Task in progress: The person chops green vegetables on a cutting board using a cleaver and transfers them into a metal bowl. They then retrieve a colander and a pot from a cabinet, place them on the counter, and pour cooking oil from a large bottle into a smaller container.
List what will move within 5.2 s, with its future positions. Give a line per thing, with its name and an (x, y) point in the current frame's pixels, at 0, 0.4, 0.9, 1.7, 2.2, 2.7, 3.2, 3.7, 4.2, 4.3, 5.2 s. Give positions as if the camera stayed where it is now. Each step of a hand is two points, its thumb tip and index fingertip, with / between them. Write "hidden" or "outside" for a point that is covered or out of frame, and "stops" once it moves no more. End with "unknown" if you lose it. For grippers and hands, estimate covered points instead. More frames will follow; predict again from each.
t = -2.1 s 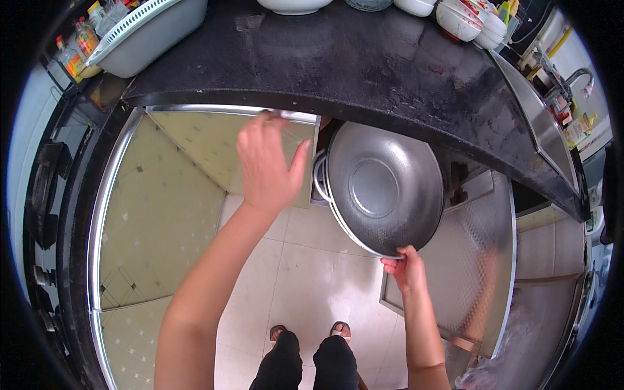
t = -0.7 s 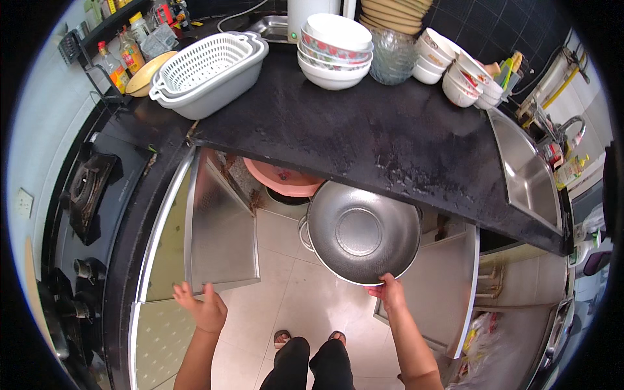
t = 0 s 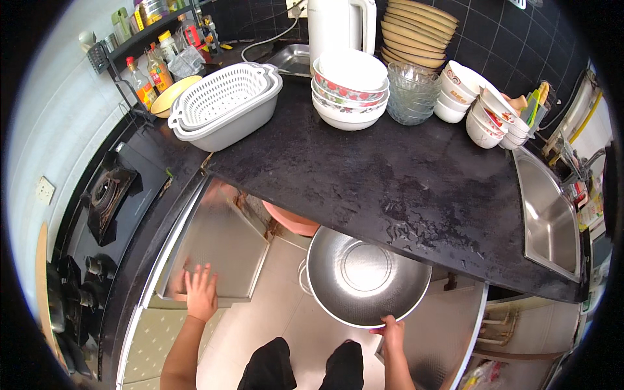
large steel wok: (368, 274) (346, 269) (341, 266) (307, 244) (309, 234) (320, 231) (338, 220) hidden hidden hidden hidden
pink plastic basin: (291, 218) (291, 218) (291, 218) (291, 218) (291, 218) (291, 218) (291, 218) (291, 218) (312, 226) (314, 225) (314, 209)
left hand: (215, 293)/(217, 276) (262, 245)/(270, 244) (284, 261)/(288, 264) (252, 259)/(252, 261) (262, 254)/(267, 250) (277, 248)/(285, 243) (305, 226)/(310, 224) (285, 234)/(256, 227) (301, 223)/(297, 225) (300, 223)/(298, 225) (307, 211)/(307, 211)
right hand: (385, 316)/(379, 319) (375, 312)/(371, 311) (378, 305)/(369, 308) (399, 193)/(400, 193) (424, 191)/(427, 192) (428, 181)/(427, 183) (396, 221)/(391, 218) (415, 197)/(414, 196) (409, 190)/(409, 189) (406, 188)/(406, 187) (428, 190)/(432, 189)

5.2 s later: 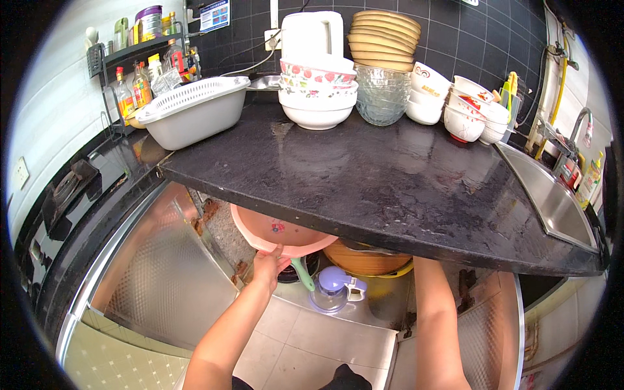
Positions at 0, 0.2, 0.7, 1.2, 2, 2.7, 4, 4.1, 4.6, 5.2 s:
green cabinet door with metal lining: (159, 270) (159, 270) (159, 270) (159, 270) (159, 270) (175, 287) (235, 270) (237, 272) (276, 290) (276, 290)
green cabinet door with metal lining: (481, 336) (481, 336) (481, 336) (481, 336) (481, 336) (460, 367) (414, 310) (418, 311) (403, 309) (403, 309)
pink plastic basin: (283, 230) (283, 228) (282, 225) (288, 230) (273, 249) (273, 249) hidden hidden hidden hidden
nested white and grey colanders: (193, 111) (193, 111) (193, 111) (193, 111) (193, 111) (193, 111) (193, 111) (193, 111) (193, 110) (189, 76)
left hand: (279, 243)/(279, 245) (282, 239)/(284, 241) (291, 235)/(299, 238) (299, 250)/(309, 259) (259, 288)/(262, 291) (146, 323)/(132, 302) (294, 298)/(298, 259) (294, 295)/(291, 266) (170, 142)/(169, 184) (135, 128)/(146, 144)
right hand: (415, 214)/(419, 213) (418, 216)/(422, 215) (423, 214)/(427, 212) (419, 211)/(424, 209) (336, 293)/(344, 278) outside/(502, 371) (337, 324)/(356, 291) (339, 330)/(362, 298) (396, 343)/(395, 330) (458, 372)/(453, 354)

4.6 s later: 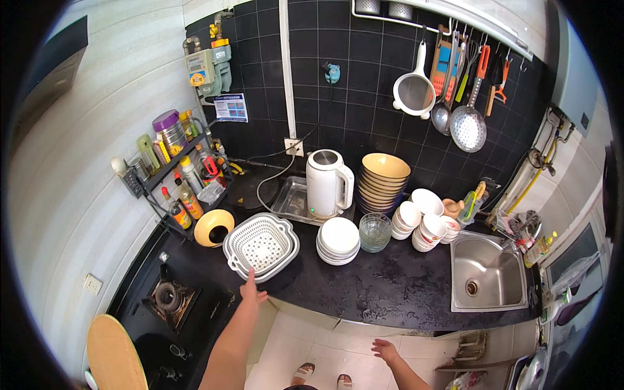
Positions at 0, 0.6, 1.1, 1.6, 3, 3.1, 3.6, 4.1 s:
nested white and grey colanders: (260, 247) (274, 262) (443, 249) (519, 240) (526, 274) (533, 291) hidden hidden
left hand: (254, 270)/(252, 284) (251, 290)/(253, 288) (408, 265)/(406, 255) (495, 241)/(510, 217) (510, 263)/(513, 251) (519, 283)/(518, 275) (550, 354)/(546, 353) unknown
right hand: (372, 347)/(374, 341) (388, 363)/(391, 355) (457, 352)/(463, 342) (487, 360)/(492, 354) outside unknown

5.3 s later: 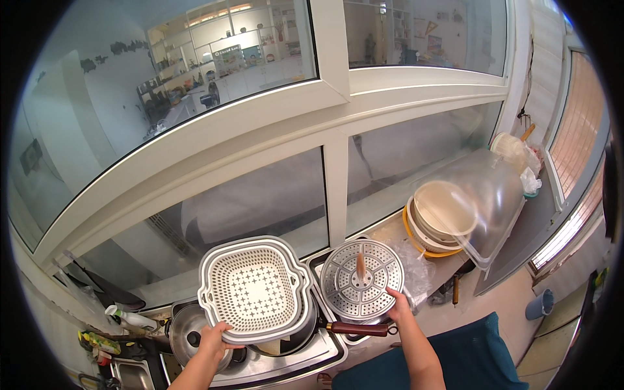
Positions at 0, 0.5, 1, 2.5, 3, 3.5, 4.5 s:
nested white and grey colanders: (253, 290) (263, 289) (284, 274) (335, 265) (351, 291) stops
perforated steamer plates with wooden stick: (362, 279) (365, 279) (407, 250) (390, 265) (355, 272) (351, 271) (342, 287)
left hand: (228, 326)/(230, 321) (234, 324)/(236, 317) (259, 305)/(264, 301) (347, 292)/(349, 292) (318, 291)/(313, 283) (319, 290)/(316, 285) (233, 363)/(212, 346)
right hand: (387, 288)/(379, 285) (392, 287)/(385, 284) (438, 264)/(431, 259) (422, 277)/(415, 272) (384, 280)/(378, 277) (379, 282)/(394, 275) (320, 313)/(317, 304)

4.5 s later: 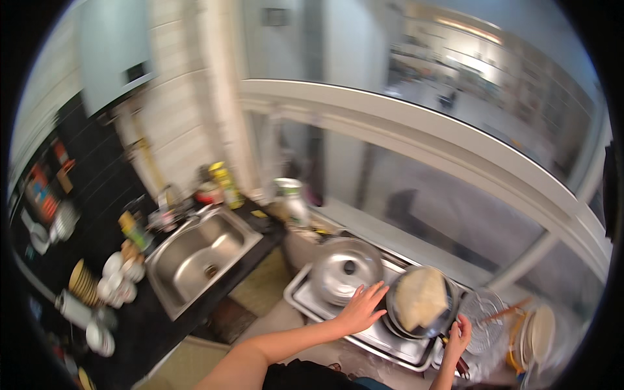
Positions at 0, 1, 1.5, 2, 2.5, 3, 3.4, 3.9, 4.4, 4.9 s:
left hand: (383, 311)/(386, 287) outside outside unknown
right hand: (453, 326)/(457, 319) (190, 303)/(178, 285) (145, 356)/(146, 353) (144, 386)/(143, 383) outside outside outside outside/(121, 380) (127, 369)/(121, 357) (132, 366)/(129, 353)

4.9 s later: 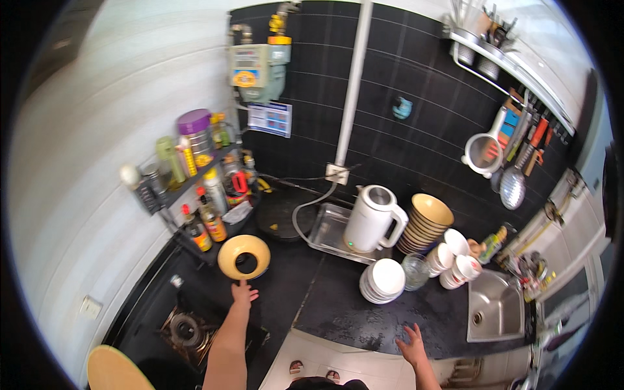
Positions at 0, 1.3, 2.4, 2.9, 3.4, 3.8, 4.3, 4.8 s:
yellow bowl of dark sauce: (244, 257) (410, 329) (441, 306) stops
round black electric griddle: (284, 214) (284, 214) (284, 214) (284, 214) (284, 214) (285, 215) (275, 237) (269, 263)
left hand: (242, 277)/(238, 283) (379, 342)/(380, 338) (355, 330)/(353, 335) (276, 303)/(272, 303) (272, 241)/(268, 247) (272, 237)/(270, 244) (255, 263)/(253, 271) (251, 293)/(249, 301)
right hand: (395, 342)/(405, 328) (449, 359)/(456, 348) (444, 339)/(449, 325) (419, 316)/(423, 301) (414, 313)/(420, 297) (415, 317)/(422, 302) (395, 310)/(399, 292) (380, 300)/(382, 283)

